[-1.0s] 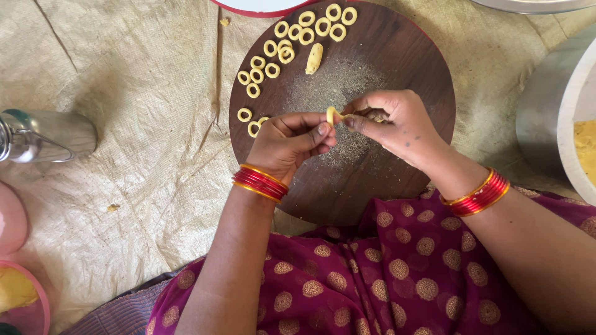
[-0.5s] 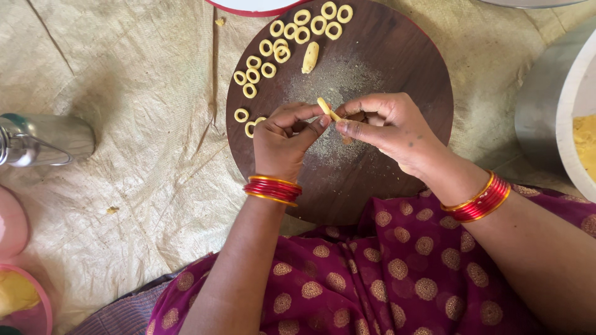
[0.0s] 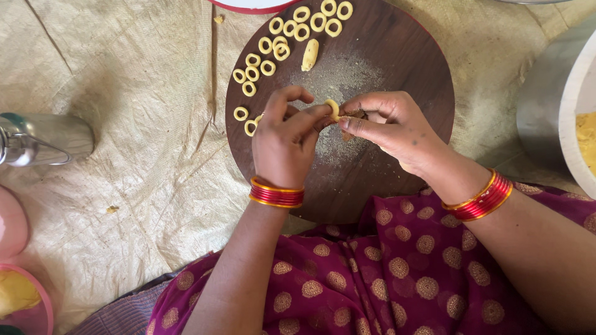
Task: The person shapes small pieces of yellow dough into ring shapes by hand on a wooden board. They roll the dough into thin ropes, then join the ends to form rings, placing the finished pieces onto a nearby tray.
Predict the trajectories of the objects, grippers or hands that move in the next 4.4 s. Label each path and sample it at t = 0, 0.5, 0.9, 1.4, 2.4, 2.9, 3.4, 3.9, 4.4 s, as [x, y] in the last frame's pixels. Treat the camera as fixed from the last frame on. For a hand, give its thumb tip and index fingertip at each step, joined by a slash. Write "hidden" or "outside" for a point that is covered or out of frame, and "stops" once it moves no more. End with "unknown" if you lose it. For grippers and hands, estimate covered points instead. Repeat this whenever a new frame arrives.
yellow dough ring: [332, 110] [319, 106] [314, 111] [288, 124] [248, 144] stops
thin yellow dough rope: [346, 117] [382, 114] [382, 115] [384, 117] [349, 121] [341, 127] [350, 107] [342, 114] [335, 118]
left hand: [325, 119]/[327, 109] [316, 118]/[316, 107] [314, 122]/[310, 112] [252, 132]/[247, 136] [335, 130]/[321, 121] [323, 122]/[322, 108] [334, 138]/[338, 134] [327, 130]/[336, 128] [323, 117]/[325, 106]
right hand: [342, 124]/[337, 119] [376, 91]/[369, 92] [373, 94]/[366, 94] [374, 96]/[367, 97] [384, 82]/[337, 113] [340, 136]/[340, 123] [357, 111]/[351, 100] [353, 115]/[348, 107] [346, 129]/[342, 118]

